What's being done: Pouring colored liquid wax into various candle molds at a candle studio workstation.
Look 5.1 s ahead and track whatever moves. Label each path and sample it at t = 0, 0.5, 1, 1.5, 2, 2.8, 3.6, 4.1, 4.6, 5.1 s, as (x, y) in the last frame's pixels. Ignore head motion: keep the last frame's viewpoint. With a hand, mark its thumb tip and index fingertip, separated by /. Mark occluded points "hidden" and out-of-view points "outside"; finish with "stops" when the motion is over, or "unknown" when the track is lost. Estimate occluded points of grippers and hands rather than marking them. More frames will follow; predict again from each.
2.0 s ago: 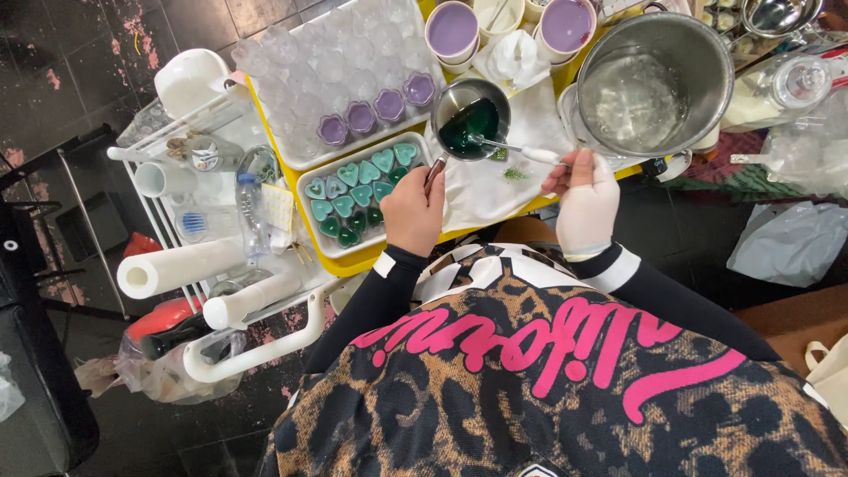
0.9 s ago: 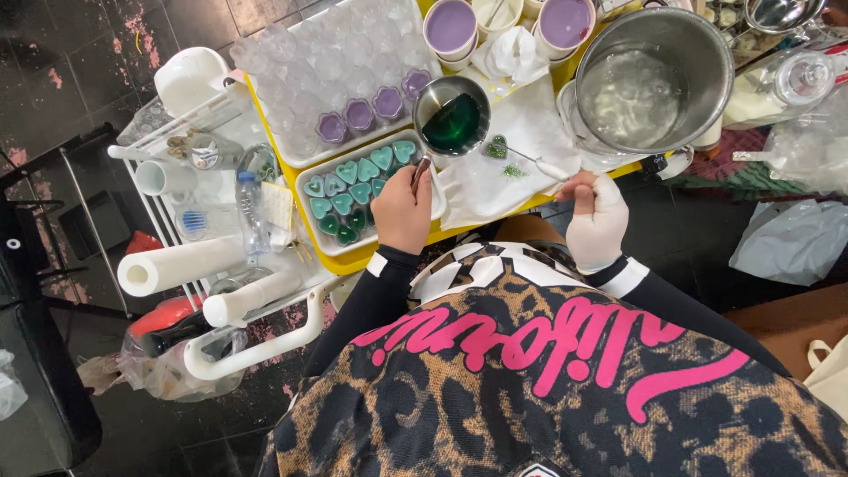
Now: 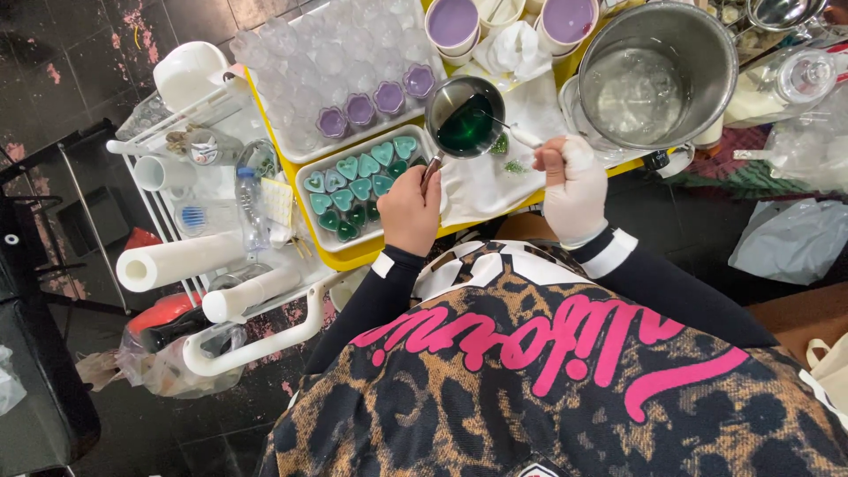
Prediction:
white-handled metal spoon: (517, 133) (512, 149) (536, 148) (552, 160) (549, 166) (537, 140) (505, 144) (534, 149) (553, 162) (550, 166)
right hand: (546, 148)/(544, 154) (560, 141)/(542, 152) (601, 151)/(578, 160) (617, 167)/(597, 175) (597, 180)/(584, 188) (594, 156)/(576, 164) (561, 139)/(541, 151) (599, 154)/(579, 162) (618, 169)/(596, 176) (599, 181)/(584, 186)

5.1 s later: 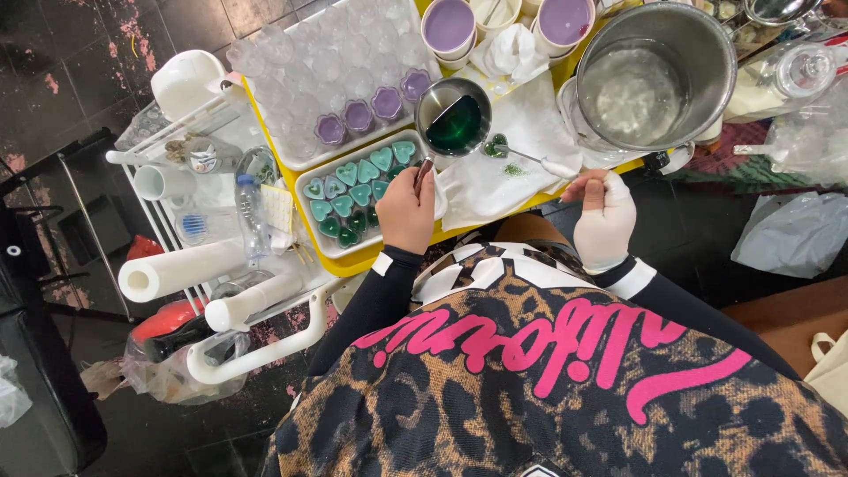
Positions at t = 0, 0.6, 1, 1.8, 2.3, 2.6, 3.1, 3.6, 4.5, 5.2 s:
white-handled metal spoon: (545, 163) (548, 150) (504, 133) (513, 145) (550, 161) (551, 164) (547, 164) (519, 136) (501, 145) (549, 160)
right hand: (594, 177)/(579, 182) (615, 161)/(592, 168) (524, 149)/(522, 151) (575, 146)/(553, 156) (616, 168)/(594, 175) (609, 173)/(588, 181) (588, 181)/(576, 188) (564, 156)/(549, 161) (560, 145)/(541, 154) (611, 166)/(590, 174)

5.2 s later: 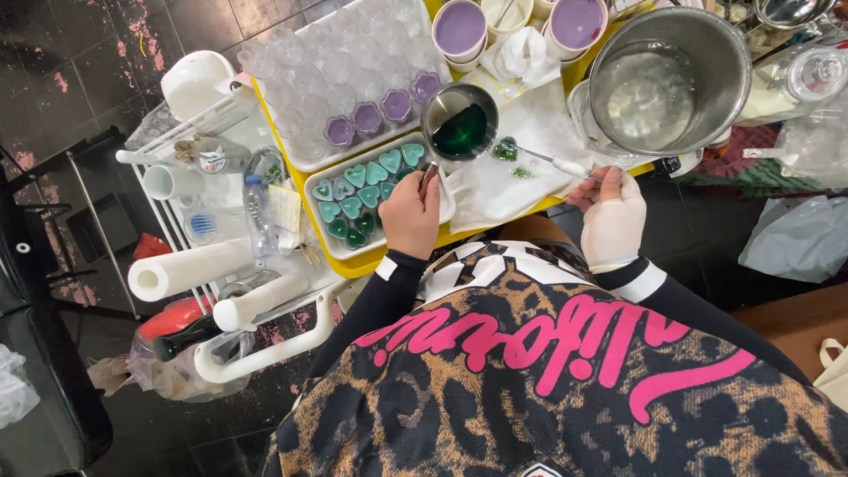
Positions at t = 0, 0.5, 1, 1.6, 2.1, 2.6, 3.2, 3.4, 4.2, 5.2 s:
white-handled metal spoon: (555, 162) (554, 164) (555, 156) (508, 140) (497, 148) (539, 147) (546, 160) (543, 164) (500, 127) (511, 146)
right hand: (617, 168)/(596, 175) (606, 178)/(591, 183) (608, 169)/(593, 178) (527, 154)/(531, 156) (552, 143)/(534, 153) (602, 153)/(582, 161) (600, 168)/(583, 179) (585, 179)/(576, 185) (515, 147)/(520, 150) (567, 142)/(549, 152)

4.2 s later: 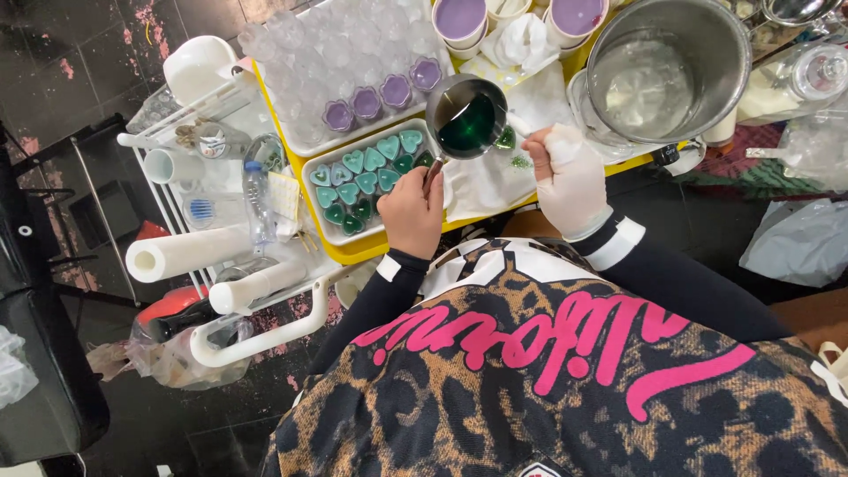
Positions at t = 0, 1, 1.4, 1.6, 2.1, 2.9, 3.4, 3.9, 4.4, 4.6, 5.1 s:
small steel wax ladle: (466, 118) (464, 118) (450, 113) (452, 112) (454, 114) (463, 119) (463, 117) (454, 116) stops
white-handled metal spoon: (513, 121) (522, 141) (555, 150) (558, 153) (554, 160) (509, 131) (500, 143) (548, 150) (547, 155) (548, 158) (519, 135)
right hand: (528, 141)/(532, 145) (579, 138)/(560, 148) (619, 153)/(600, 161) (619, 159)/(600, 167) (589, 182)/(586, 187) (525, 148)/(526, 152) (552, 136)/(534, 148) (611, 154)/(590, 161) (590, 168)/(577, 178) (578, 178)/(575, 185) (571, 152)/(555, 160)

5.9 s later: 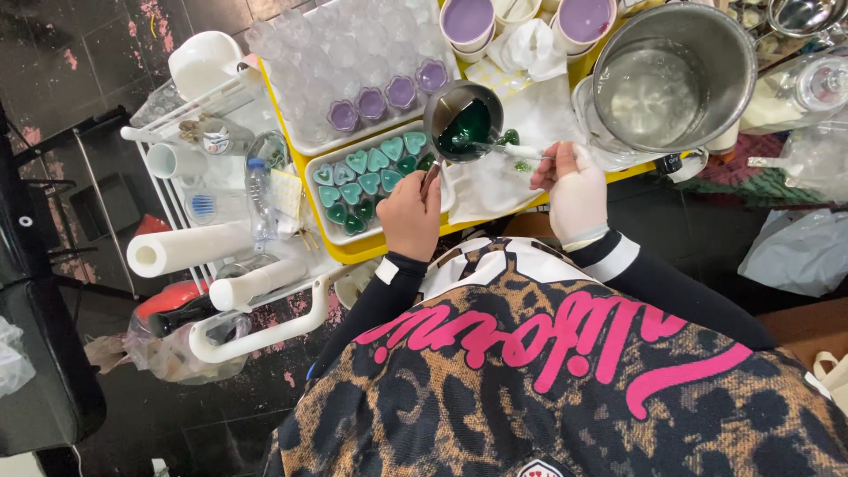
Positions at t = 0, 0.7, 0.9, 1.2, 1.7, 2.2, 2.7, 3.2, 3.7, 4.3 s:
white-handled metal spoon: (509, 150) (565, 163) (563, 161) (557, 165) (546, 174) (542, 174) (558, 162) (530, 138) (505, 150) (542, 155)
right hand: (566, 143)/(547, 155) (627, 168)/(605, 175) (618, 170)/(599, 178) (596, 184)/(588, 189) (578, 196)/(574, 200) (557, 205)/(559, 210) (584, 185)/(581, 194) (563, 160)/(557, 168) (547, 146)/(532, 159) (604, 162)/(584, 171)

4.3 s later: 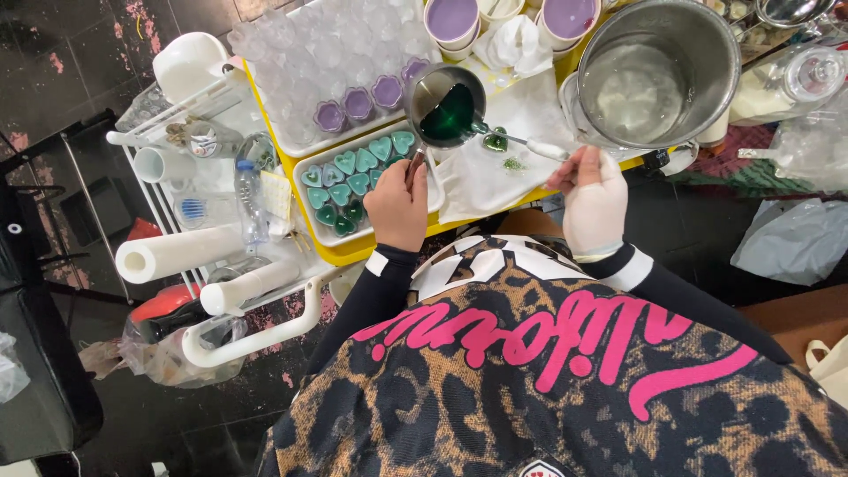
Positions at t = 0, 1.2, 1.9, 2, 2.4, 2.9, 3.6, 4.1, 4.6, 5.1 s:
white-handled metal spoon: (531, 144) (557, 155) (518, 133) (509, 135) (506, 139) (546, 146) (554, 152) (550, 151) (526, 128) (495, 139)
right hand: (594, 150)/(574, 160) (608, 168)/(592, 174) (542, 152)/(540, 159) (536, 148)/(534, 156) (565, 137)/(546, 149) (611, 151)/(592, 160) (608, 164)/(591, 171) (582, 174)/(575, 182) (577, 148)/(562, 151) (537, 133)/(524, 148)

